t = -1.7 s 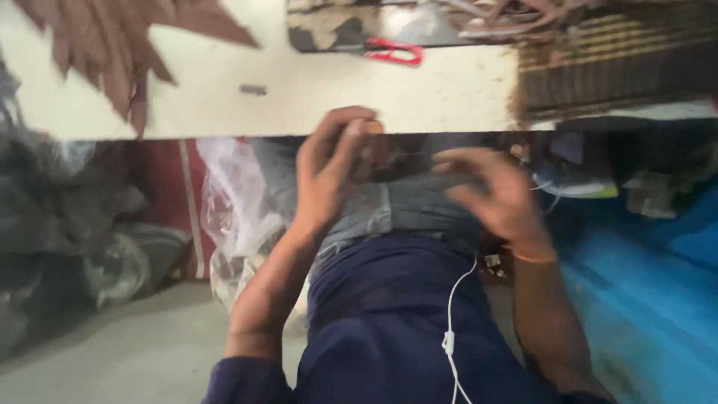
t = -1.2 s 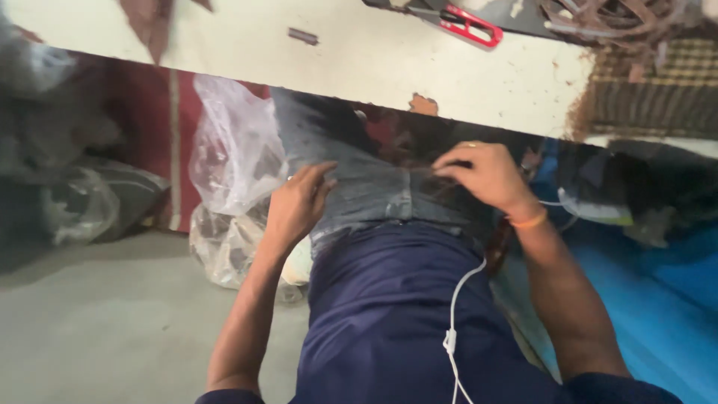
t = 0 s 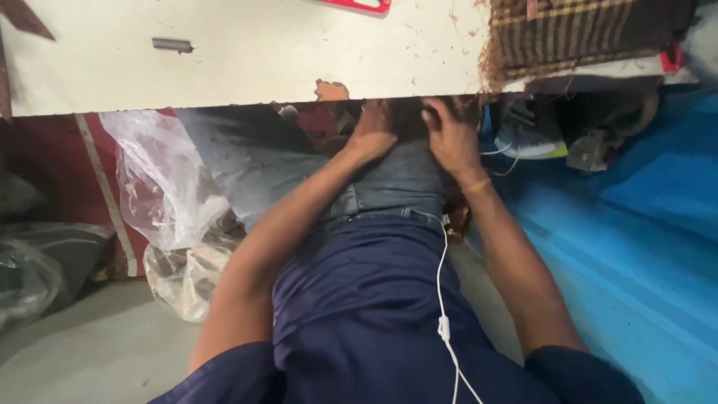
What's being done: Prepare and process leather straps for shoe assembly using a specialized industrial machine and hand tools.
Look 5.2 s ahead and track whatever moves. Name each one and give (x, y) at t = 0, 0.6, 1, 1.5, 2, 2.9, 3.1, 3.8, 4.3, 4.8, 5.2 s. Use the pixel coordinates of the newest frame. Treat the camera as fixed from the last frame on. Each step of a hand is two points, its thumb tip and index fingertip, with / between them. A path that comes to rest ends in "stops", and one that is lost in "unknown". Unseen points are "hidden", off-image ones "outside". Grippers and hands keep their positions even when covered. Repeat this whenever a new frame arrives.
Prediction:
left hand: (393, 133)/(392, 108) (357, 174)/(360, 158) (307, 199)/(298, 168) (240, 220)/(211, 202) (185, 209)/(179, 198) (91, 252)/(61, 243) (11, 300)/outside (89, 220)/(70, 219) (190, 210)/(172, 205) (201, 212)/(186, 212) (253, 217)/(255, 208)
right hand: (428, 120)/(430, 106) (379, 148)/(377, 119) (404, 179)/(387, 175) (328, 175)/(341, 167) (213, 204)/(209, 195) (236, 199)/(215, 188) (273, 230)/(249, 223) (311, 212)/(297, 191) (414, 160)/(419, 137) (388, 175)/(382, 162) (372, 147)/(361, 134)

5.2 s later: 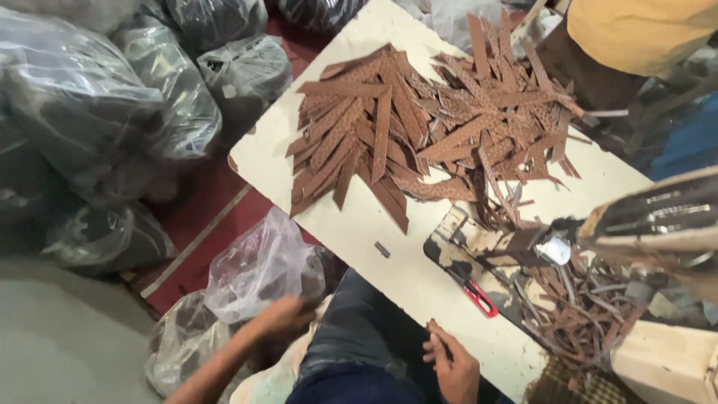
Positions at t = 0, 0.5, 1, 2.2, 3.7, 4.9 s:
thin brown leather strip: hidden hidden hidden (521, 136) (530, 155) (443, 294)
left hand: (317, 310)/(319, 304) (389, 60)/(369, 46) (465, 153)/(470, 141) (373, 81)/(354, 66) (407, 244)/(408, 229) (437, 301)/(447, 290)
right hand: (432, 339)/(430, 325) (427, 324)/(423, 318) (431, 320)/(426, 317) (449, 329)/(444, 319) (552, 150)/(542, 152) (464, 295)/(460, 294)

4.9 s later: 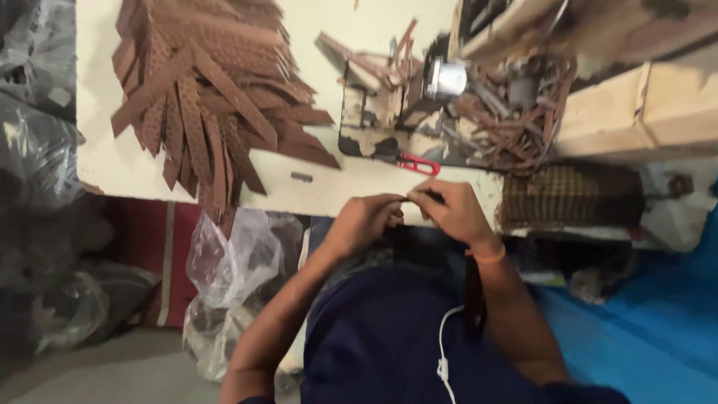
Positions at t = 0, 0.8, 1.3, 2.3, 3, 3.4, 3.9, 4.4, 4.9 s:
red-handled thread snips: (413, 164) (413, 164) (421, 152) (390, 189) (411, 179) (397, 184) (462, 157) stops
thin brown leather strip: (405, 199) (389, 178) (393, 172) (387, 169) (385, 171) (385, 170) (369, 193) (403, 181) (386, 178)
left hand: (397, 212)/(402, 195) (358, 200)/(377, 186) (353, 198)/(373, 180) (350, 200)/(368, 180) (350, 201)/(366, 183) (348, 199)/(365, 182) (361, 196)/(365, 184) (191, 68)/(173, 57) (362, 170)/(362, 157)
right hand: (416, 193)/(415, 192) (412, 162)/(418, 157) (426, 151)/(433, 150) (408, 194)/(404, 177) (417, 188)/(408, 174) (419, 183)/(419, 174) (385, 195)/(377, 183) (399, 184)/(392, 177) (402, 184)/(401, 179)

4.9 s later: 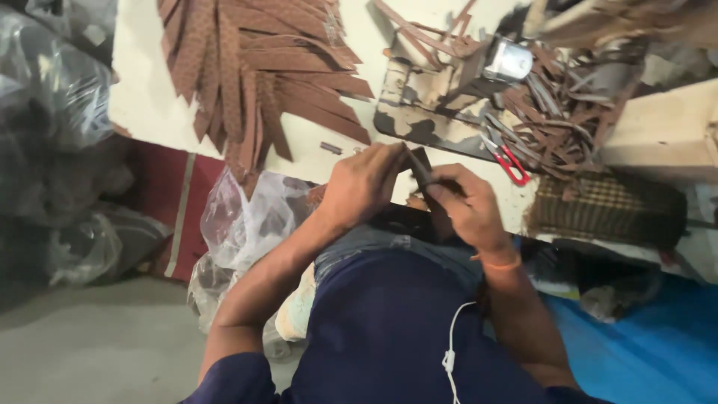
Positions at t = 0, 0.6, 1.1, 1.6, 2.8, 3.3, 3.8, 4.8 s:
thin brown leather strip: (421, 174) (452, 177) (445, 184) (442, 174) (456, 178) (458, 185) (452, 177) (450, 126)
V-shaped patterned brown leather strap: (413, 160) (441, 174) (440, 186) (449, 202) (455, 202) (452, 214) (449, 211) (473, 79)
left hand: (399, 163)/(401, 149) (426, 183)/(425, 158) (427, 177)/(429, 169) (432, 179)/(432, 173) (447, 208)/(451, 195) (444, 212)/(438, 204) (441, 203)/(435, 194) (471, 70)/(453, 49)
right hand: (440, 184)/(438, 178) (463, 193)/(458, 191) (465, 198)/(457, 181) (450, 183)/(444, 175) (458, 195)/(455, 188) (461, 185)/(479, 180) (460, 186)/(472, 170) (468, 99)/(489, 56)

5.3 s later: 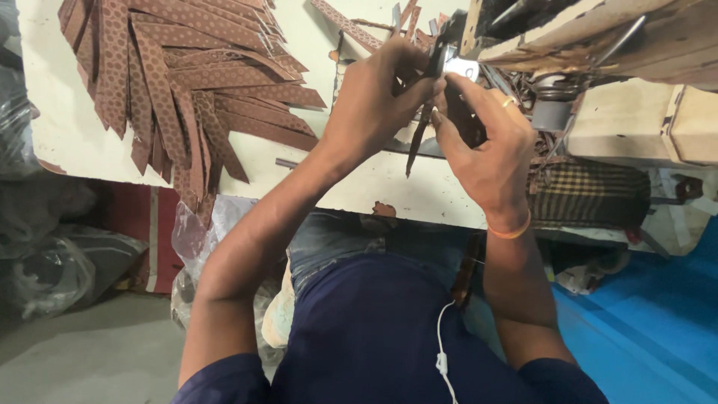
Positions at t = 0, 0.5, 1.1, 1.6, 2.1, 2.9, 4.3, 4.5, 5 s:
red-handled thread snips: (489, 164) (489, 164) (489, 164) (438, 209) (413, 152) (429, 198) stops
V-shaped patterned brown leather strap: (441, 84) (438, 77) (438, 76) (447, 98) (451, 108) (439, 98) (407, 62) (421, 75) (421, 75)
thin brown leather strip: hidden hidden hidden hidden hidden hidden (483, 124) (454, 130) (403, 184)
left hand: (439, 85)/(421, 66) (423, 90)/(417, 51) (429, 127)/(420, 84) (386, 132)/(378, 120) (358, 165)/(353, 155) (432, 140)/(436, 109) (383, 67)/(390, 89) (399, 146)/(400, 147) (370, 184)/(374, 177)
right hand: (437, 118)/(452, 77) (442, 106)/(456, 75) (494, 170)/(507, 157) (451, 183)/(434, 188) (427, 146)/(407, 158) (471, 148)/(470, 109) (499, 140)/(501, 132) (482, 144)/(486, 140) (433, 194)/(431, 188)

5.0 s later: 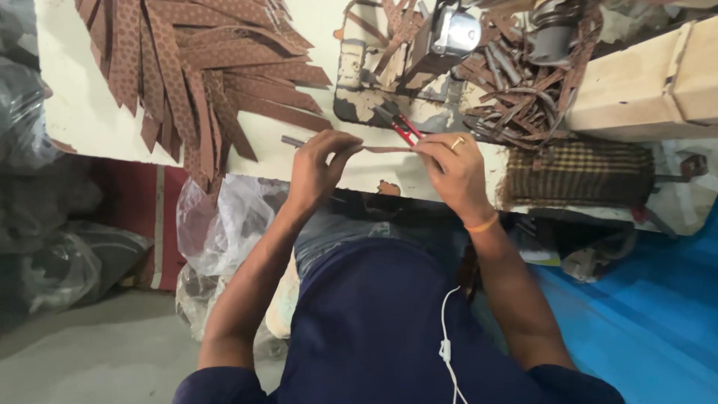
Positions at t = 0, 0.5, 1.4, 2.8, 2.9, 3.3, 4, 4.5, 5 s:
red-handled thread snips: (404, 126) (392, 126) (415, 178) (479, 171) stops
thin brown leather strip: (387, 149) (392, 163) (412, 156) (394, 179) (409, 168) (429, 151) (409, 150) (419, 160) (431, 162)
V-shaped patterned brown leather strap: hidden hidden hidden hidden hidden hidden (420, 169) (419, 179) (432, 189)
left hand: (355, 152)/(359, 144) (366, 182)/(381, 161) (371, 183)/(383, 159) (373, 182)/(375, 165) (323, 140)/(319, 123) (130, 24)/(122, 29) (405, 168)/(409, 159) (409, 176)/(415, 164) (419, 203)/(422, 183)
right hand: (418, 158)/(415, 151) (400, 130)/(410, 119) (429, 182)/(436, 183) (403, 181)/(405, 169) (408, 175)/(405, 167) (425, 167)/(425, 155) (413, 183)/(407, 167) (431, 191)/(425, 179) (433, 178)/(430, 170)

